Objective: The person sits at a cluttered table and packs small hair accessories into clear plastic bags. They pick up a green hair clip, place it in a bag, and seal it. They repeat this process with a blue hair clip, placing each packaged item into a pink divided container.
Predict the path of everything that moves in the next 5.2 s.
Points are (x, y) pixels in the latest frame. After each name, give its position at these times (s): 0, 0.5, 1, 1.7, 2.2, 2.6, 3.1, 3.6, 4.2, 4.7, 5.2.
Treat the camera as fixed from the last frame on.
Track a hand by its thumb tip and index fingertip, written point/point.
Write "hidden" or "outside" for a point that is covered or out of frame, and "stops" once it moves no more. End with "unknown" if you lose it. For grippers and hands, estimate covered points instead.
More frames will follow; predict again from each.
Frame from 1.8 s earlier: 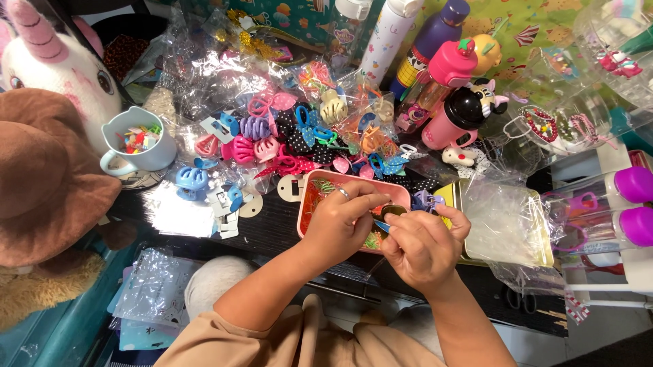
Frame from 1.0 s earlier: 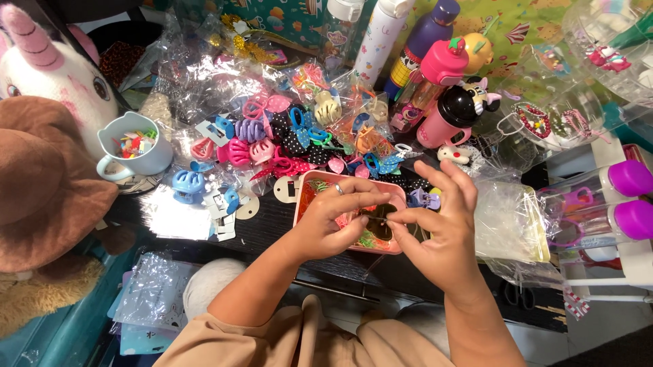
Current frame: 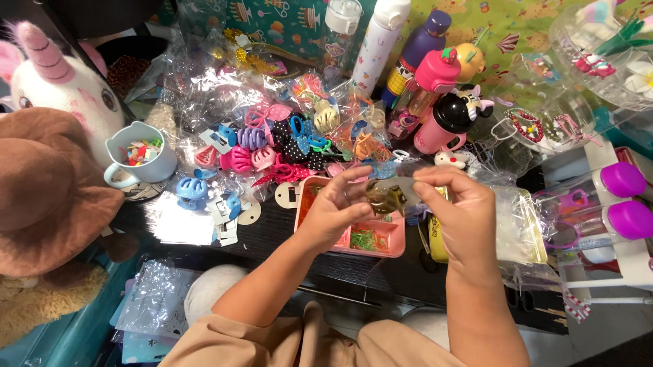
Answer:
olive green claw clip in clear bag: (386, 199) (381, 205) (377, 206) (366, 196) (380, 204) (381, 200) (384, 211) (385, 210) (383, 210) (385, 206) (391, 199)
left hand: (372, 207)/(370, 166) (375, 214)/(374, 175) (383, 222)/(381, 179) (368, 206)/(366, 169) (382, 217)/(375, 179) (376, 213)/(373, 177) (388, 226)/(390, 187) (391, 229)/(393, 187) (386, 226)/(387, 189) (386, 227)/(387, 185) (384, 229)/(383, 183)
right hand: (415, 184)/(420, 183) (404, 199)/(411, 203) (401, 205)/(408, 203) (393, 213)/(401, 211) (391, 215)/(405, 205) (437, 198)/(423, 201) (401, 208)/(409, 205) (407, 207)/(412, 208) (390, 231)/(404, 196) (394, 220)/(407, 196) (403, 206)/(419, 201)

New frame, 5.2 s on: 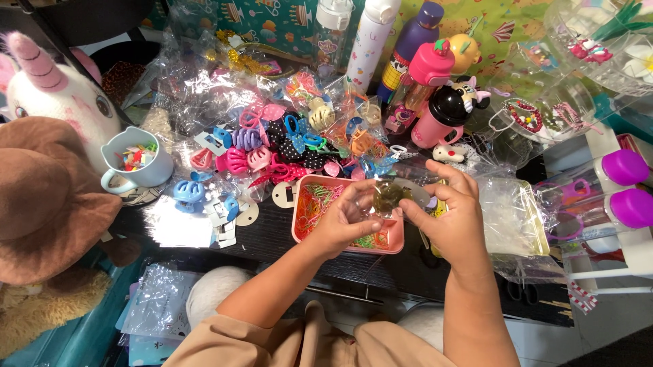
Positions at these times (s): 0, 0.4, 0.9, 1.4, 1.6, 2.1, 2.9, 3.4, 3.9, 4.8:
olive green claw clip in clear bag: (389, 198) (384, 189) (382, 189) (387, 201) (384, 205) (382, 206) (416, 226) (409, 225) (400, 221) (389, 223)
left hand: (383, 228)/(380, 182) (377, 210)/(371, 183) (386, 220)/(368, 179) (380, 214)/(384, 186) (380, 208)/(384, 183) (380, 214)/(384, 193) (400, 240)/(405, 205) (385, 222)/(393, 199) (373, 202)/(387, 192) (377, 208)/(382, 193)
right hand: (401, 205)/(417, 199) (396, 195)/(416, 203) (398, 190)/(411, 205) (401, 203)/(416, 205) (410, 194)/(419, 207) (426, 205)/(439, 188) (461, 219)/(455, 222) (441, 216)/(441, 225) (438, 215)/(433, 212) (414, 217)/(411, 204)

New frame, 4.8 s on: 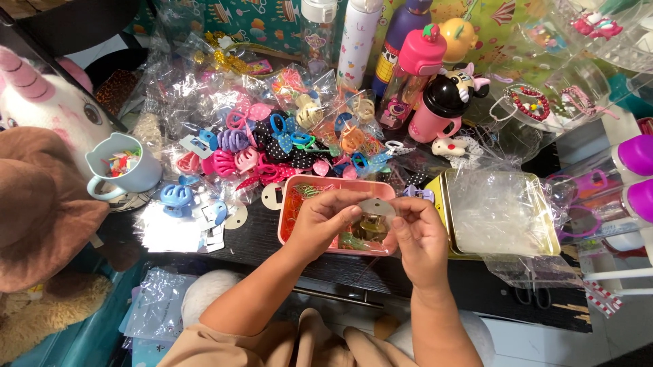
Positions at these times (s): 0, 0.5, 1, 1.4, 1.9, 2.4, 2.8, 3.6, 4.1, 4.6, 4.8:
olive green claw clip in clear bag: (372, 224) (373, 228) (373, 234) (375, 235) (379, 240) (368, 250) (364, 278) (374, 262) (376, 261) (364, 240) (364, 240)
left hand: (360, 209)/(365, 193) (359, 208)/(369, 200) (377, 242)/(377, 192) (372, 224)/(379, 199) (364, 215)/(379, 204) (358, 218)/(376, 214) (364, 242)/(383, 248) (370, 229)/(389, 222) (370, 227)/(391, 221) (346, 200)/(368, 196) (350, 202)/(373, 195)
right hand: (397, 217)/(395, 203) (398, 213)/(396, 220) (402, 212)/(403, 220) (411, 215)/(416, 223) (407, 217)/(409, 214) (432, 229)/(435, 218) (401, 304)/(401, 266) (388, 262)/(398, 257) (391, 263)/(411, 267) (418, 240)/(430, 211) (400, 231)/(412, 207)

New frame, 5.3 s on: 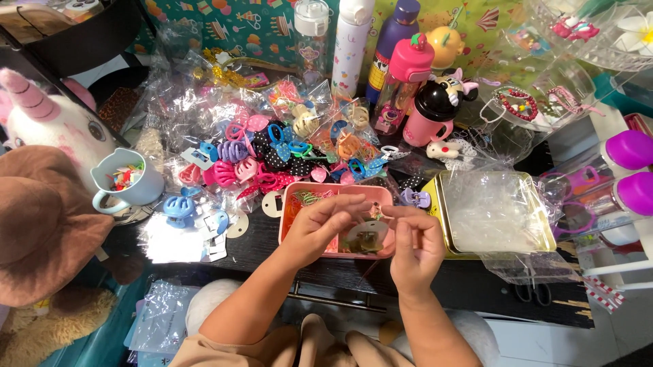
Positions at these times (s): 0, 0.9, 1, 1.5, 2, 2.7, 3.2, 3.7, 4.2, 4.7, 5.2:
olive green claw clip in clear bag: (363, 239) (362, 236) (363, 236) (365, 236) (361, 238) (363, 251) (362, 253) (362, 284) (358, 300) (366, 274) (361, 243)
left hand: (350, 215)/(366, 197) (345, 202)/(359, 197) (343, 202)/(355, 193) (345, 204)/(346, 199) (340, 205)/(341, 197) (339, 215)/(340, 212) (331, 216)/(336, 219) (324, 242)/(325, 258) (305, 268)/(319, 281) (330, 258)/(327, 251) (354, 226)/(360, 215)
right hand: (401, 222)/(400, 225) (398, 212)/(396, 217) (400, 211)/(399, 219) (406, 212)/(416, 214) (406, 219)/(413, 213) (410, 225)/(412, 224) (407, 239)/(406, 241) (417, 285)/(410, 282) (409, 310)/(402, 304) (405, 283)/(409, 281) (386, 235)/(405, 237)

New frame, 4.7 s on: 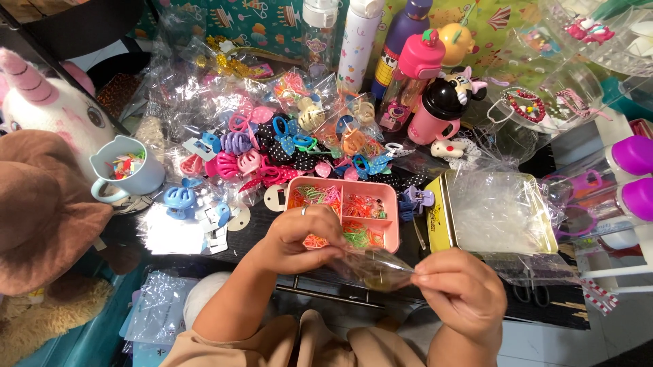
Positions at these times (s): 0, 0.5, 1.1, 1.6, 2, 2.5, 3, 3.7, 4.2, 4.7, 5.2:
olive green claw clip in clear bag: (377, 271) (369, 240) (363, 238) (365, 238) (392, 229) (367, 193) (360, 225) (335, 95) (336, 91) (327, 88) (327, 88)
left hand: (342, 253)/(339, 247) (363, 222)/(369, 211) (369, 231)/(369, 217) (357, 210)/(358, 211) (334, 190)/(338, 198) (349, 202)/(348, 168) (349, 228)/(347, 166) (255, 163)/(252, 130) (258, 157)/(259, 132) (318, 207)/(321, 176) (357, 249)/(363, 232)
right hand: (417, 281)/(421, 279) (395, 232)/(415, 235) (379, 225)/(379, 221) (385, 225)/(381, 216) (414, 222)/(416, 208) (336, 273)/(344, 238) (364, 234)/(376, 194) (336, 91)/(360, 73) (344, 81)/(353, 80) (345, 216)/(346, 198) (431, 222)/(442, 209)

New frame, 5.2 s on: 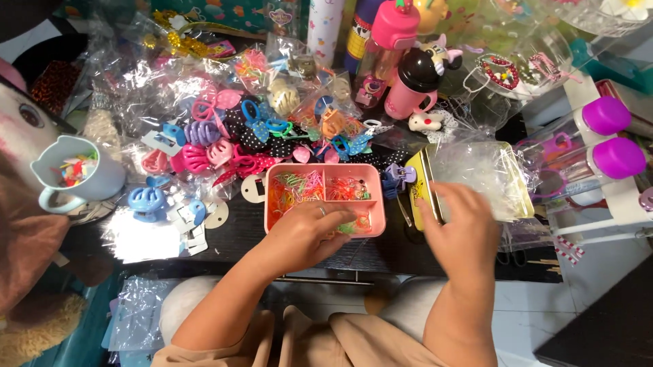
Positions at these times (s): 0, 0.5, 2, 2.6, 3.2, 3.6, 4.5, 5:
light blue claw clip: (148, 203) (148, 203) (154, 194) (243, 212) (246, 207) (246, 207) (253, 206) (254, 198)
small blue clip on white card: (192, 212) (192, 212) (192, 212) (192, 212) (192, 212) (197, 211) (294, 198) (355, 180)
left hand: (349, 237)/(354, 220) (339, 221)/(343, 206) (139, 213)/(145, 200) (235, 219)/(240, 219) (198, 218)/(177, 207) (186, 218)/(180, 217) (253, 225)/(247, 206) (243, 201)/(244, 198)
right hand: (420, 202)/(431, 188) (435, 197)/(453, 179) (316, 220)/(316, 211) (311, 228)/(312, 220) (306, 233)/(306, 223) (307, 231)/(305, 222) (301, 198)/(299, 191) (376, 189)/(360, 194)

